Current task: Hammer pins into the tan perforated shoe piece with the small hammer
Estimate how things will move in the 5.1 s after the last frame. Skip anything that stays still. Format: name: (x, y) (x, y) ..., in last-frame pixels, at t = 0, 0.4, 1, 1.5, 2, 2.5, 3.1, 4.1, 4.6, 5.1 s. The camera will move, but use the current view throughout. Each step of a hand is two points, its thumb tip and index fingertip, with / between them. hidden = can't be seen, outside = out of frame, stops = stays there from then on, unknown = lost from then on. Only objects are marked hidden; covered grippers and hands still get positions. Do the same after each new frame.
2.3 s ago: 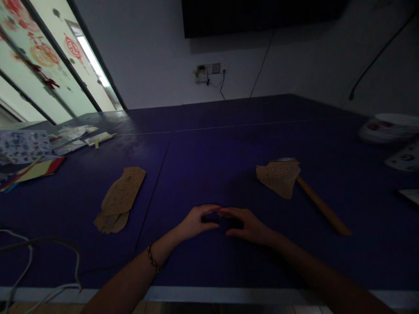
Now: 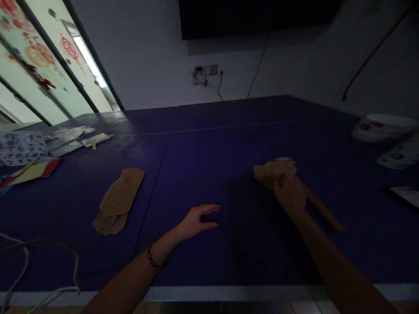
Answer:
tan perforated shoe piece: (274, 172) (260, 175) (234, 181) (207, 193) (211, 198) (210, 201) (203, 196) (210, 204) (206, 201) (210, 202)
left hand: (218, 228)/(221, 208) (218, 227)/(221, 208) (212, 206)/(211, 196) (199, 195)/(200, 192) (205, 202)/(204, 196) (205, 200)/(202, 195) (199, 196)/(195, 191) (206, 203)/(204, 198) (202, 199)/(199, 195) (206, 201)/(203, 196)

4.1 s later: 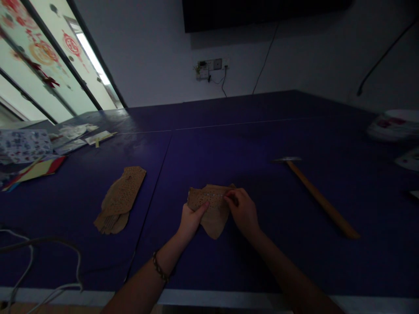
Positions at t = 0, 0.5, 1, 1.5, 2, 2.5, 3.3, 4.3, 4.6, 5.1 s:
left hand: (208, 204)/(206, 199) (204, 200)/(200, 195) (208, 202)/(205, 196) (209, 205)/(208, 199) (209, 206)/(207, 201) (209, 206)/(208, 202) (208, 205)/(206, 199) (212, 208)/(211, 205) stops
right hand: (226, 197)/(225, 199) (236, 195)/(236, 195) (226, 196)/(227, 195) (225, 198)/(222, 199) (224, 198)/(222, 199) (225, 198)/(222, 200) (223, 198)/(222, 198) (221, 200)/(220, 201) (222, 200)/(221, 201) (221, 200)/(221, 198)

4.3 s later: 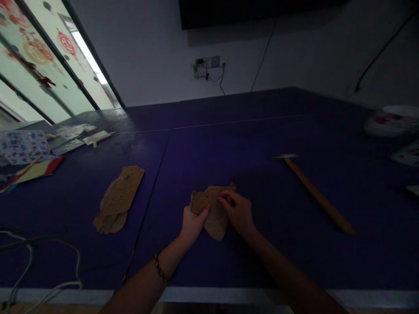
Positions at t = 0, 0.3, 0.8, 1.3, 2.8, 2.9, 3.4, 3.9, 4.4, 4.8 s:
right hand: (220, 198)/(219, 199) (220, 198)/(219, 199) (219, 198)/(220, 196) (231, 199)/(228, 195) (218, 200)/(217, 202) (219, 200)/(218, 202) (220, 199)/(218, 199) (237, 194)/(236, 198) (216, 202)/(217, 201) (218, 201)/(217, 202)

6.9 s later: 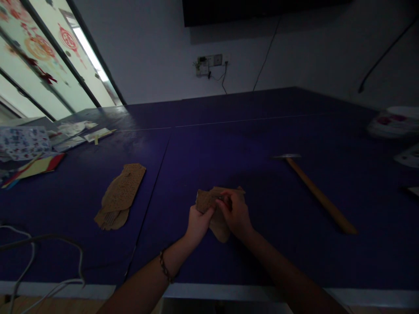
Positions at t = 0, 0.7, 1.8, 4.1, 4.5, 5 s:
tan perforated shoe piece: (217, 212) (217, 210) (213, 202) (112, 193) stops
left hand: (216, 206)/(217, 203) (215, 204)/(214, 200) (210, 199)/(208, 193) (158, 199)/(160, 197) (167, 201)/(168, 203) (163, 200)/(164, 202)
right hand: (219, 200)/(218, 198) (222, 195)/(224, 195) (223, 191)/(227, 195) (171, 181)/(165, 187) (174, 181)/(165, 186) (170, 183)/(164, 190)

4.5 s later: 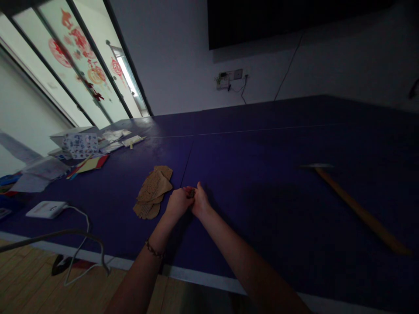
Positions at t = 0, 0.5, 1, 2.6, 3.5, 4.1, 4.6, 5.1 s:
small wooden-handled hammer: (357, 207) (357, 207) (357, 207) (357, 207) (305, 187) (176, 182) (162, 180) (165, 180)
bunch of small metal pins: (191, 194) hidden hidden hidden (172, 192) stops
left hand: (192, 200)/(193, 202) (188, 199)/(188, 202) (173, 196)/(172, 199) (174, 193)/(168, 195) (208, 204)/(208, 200) (182, 197)/(178, 199) (166, 190)/(163, 192) (166, 188)/(163, 194)
right hand: (199, 183)/(191, 186) (195, 184)/(190, 190) (189, 186)/(183, 187) (264, 187)/(262, 186) (281, 181)/(284, 188) (190, 190)/(191, 192) (241, 242)/(241, 252) (249, 246)/(250, 258)

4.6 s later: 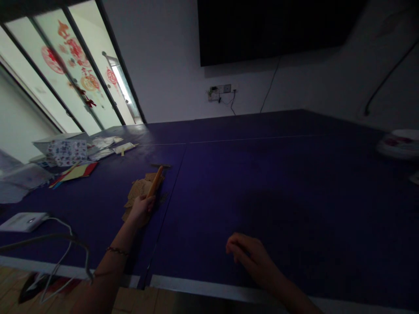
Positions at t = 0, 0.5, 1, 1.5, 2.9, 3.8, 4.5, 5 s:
left hand: (157, 197)/(154, 199) (158, 196)/(154, 201) (153, 198)/(148, 203) (202, 215)/(201, 204) (240, 250)/(254, 237) (243, 256)/(254, 240) stops
right hand: (228, 246)/(229, 256) (236, 249)/(237, 261) (234, 252)/(237, 264) (237, 248)/(235, 247) (234, 274)/(226, 254) (239, 275)/(231, 259) stops

